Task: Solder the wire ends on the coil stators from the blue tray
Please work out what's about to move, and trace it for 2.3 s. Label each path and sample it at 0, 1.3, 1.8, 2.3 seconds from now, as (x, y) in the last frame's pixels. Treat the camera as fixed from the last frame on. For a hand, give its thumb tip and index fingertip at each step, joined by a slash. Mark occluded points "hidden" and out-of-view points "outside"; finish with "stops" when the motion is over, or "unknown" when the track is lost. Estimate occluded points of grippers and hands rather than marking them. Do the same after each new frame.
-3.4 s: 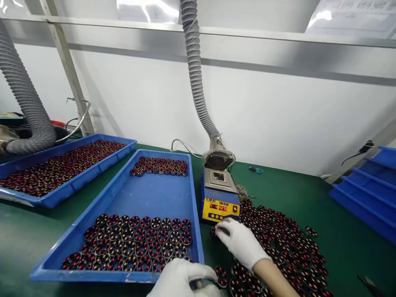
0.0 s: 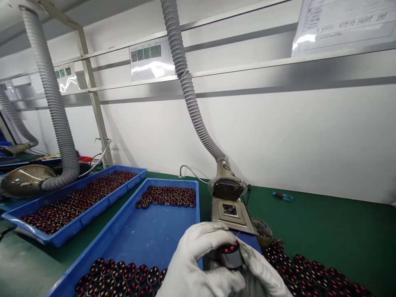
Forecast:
left hand: (233, 276)/(236, 239) (197, 233)/(205, 235) (222, 250)/(224, 244) (206, 257)/(219, 251)
right hand: (238, 244)/(225, 236) (240, 247)/(218, 231) (228, 245)/(215, 238) (236, 257)/(215, 233)

